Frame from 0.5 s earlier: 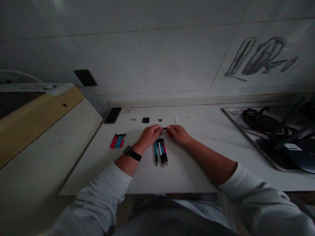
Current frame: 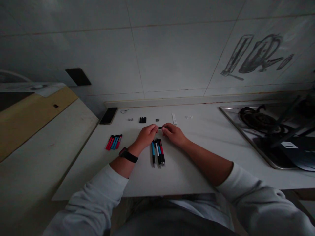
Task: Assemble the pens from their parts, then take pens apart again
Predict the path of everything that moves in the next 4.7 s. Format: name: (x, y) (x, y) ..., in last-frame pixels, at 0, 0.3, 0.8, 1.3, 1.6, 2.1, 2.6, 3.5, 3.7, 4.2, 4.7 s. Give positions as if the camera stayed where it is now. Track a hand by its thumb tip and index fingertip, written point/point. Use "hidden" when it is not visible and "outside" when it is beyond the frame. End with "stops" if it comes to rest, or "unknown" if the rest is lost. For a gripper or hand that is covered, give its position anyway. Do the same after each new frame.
black pen grip section: (160, 128) (161, 128) (162, 128) (161, 128) (161, 129) (159, 130) (160, 131) (156, 123) (149, 119) (147, 119) hidden
left hand: (158, 127)/(156, 134) (157, 127)/(156, 134) (157, 126)/(157, 132) (140, 116)/(140, 117) (130, 113)/(131, 113) (133, 119)/(135, 119) unknown
right hand: (163, 129)/(162, 130) (164, 129)/(164, 127) (164, 129)/(164, 128) (164, 130)/(163, 129) (164, 131)/(162, 130) (162, 132)/(161, 131) (163, 132)/(160, 130) (164, 128)/(163, 123) (163, 129)/(162, 123) (164, 130)/(162, 124) (164, 134)/(162, 134)

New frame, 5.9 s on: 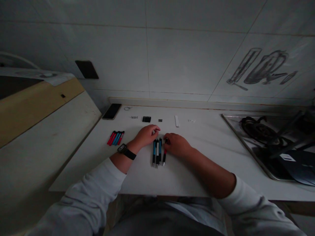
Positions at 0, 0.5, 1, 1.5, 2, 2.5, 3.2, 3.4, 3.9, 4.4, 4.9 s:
red pen with black grip: (165, 153) (169, 151) (165, 138) (170, 149) (170, 149) (163, 152) (167, 150) stops
light blue pen barrel: (160, 149) (160, 149) (160, 149) (160, 149) (160, 147) (160, 140) (161, 127) stops
left hand: (157, 132)/(160, 131) (159, 135)/(161, 135) (159, 134)/(161, 133) (162, 139)/(158, 138) (163, 135)/(159, 139) (161, 126)/(158, 131) (156, 122)/(154, 125) (156, 126)/(155, 126) stops
right hand: (166, 145)/(164, 141) (168, 144)/(168, 140) (167, 140)/(165, 136) (166, 140)/(167, 136) (167, 139)/(166, 135) (162, 138)/(161, 141) (166, 130)/(166, 134) (168, 129)/(167, 132) (170, 129)/(168, 133) stops

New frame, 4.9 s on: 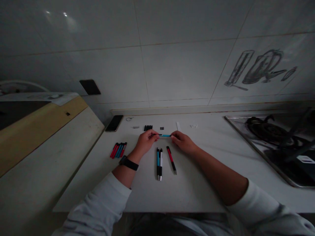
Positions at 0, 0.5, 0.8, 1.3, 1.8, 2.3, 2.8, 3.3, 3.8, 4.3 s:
light blue pen barrel: (164, 136) (165, 136) (165, 137) (164, 136) (161, 134) (160, 138) (158, 135) (134, 138) (129, 149) (127, 150)
left hand: (158, 136)/(158, 135) (159, 136)/(158, 135) (159, 136)/(159, 136) (159, 136)/(158, 135) (157, 134)/(155, 132) (157, 137)/(156, 136) (155, 134)/(154, 132) (135, 133)/(131, 131) (132, 144)/(131, 143) (131, 144)/(130, 144)

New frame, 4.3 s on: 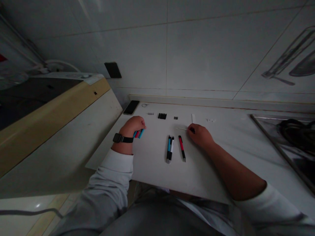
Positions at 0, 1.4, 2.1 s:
black pen grip section: (191, 129) (179, 125) (177, 122)
thin white ink refill: (182, 128) (205, 114) (196, 120)
left hand: (145, 129)/(144, 128) (179, 129)/(177, 128) (176, 126)/(175, 126)
right hand: (189, 130)/(188, 131) (204, 114)/(204, 117) (198, 119)/(197, 120)

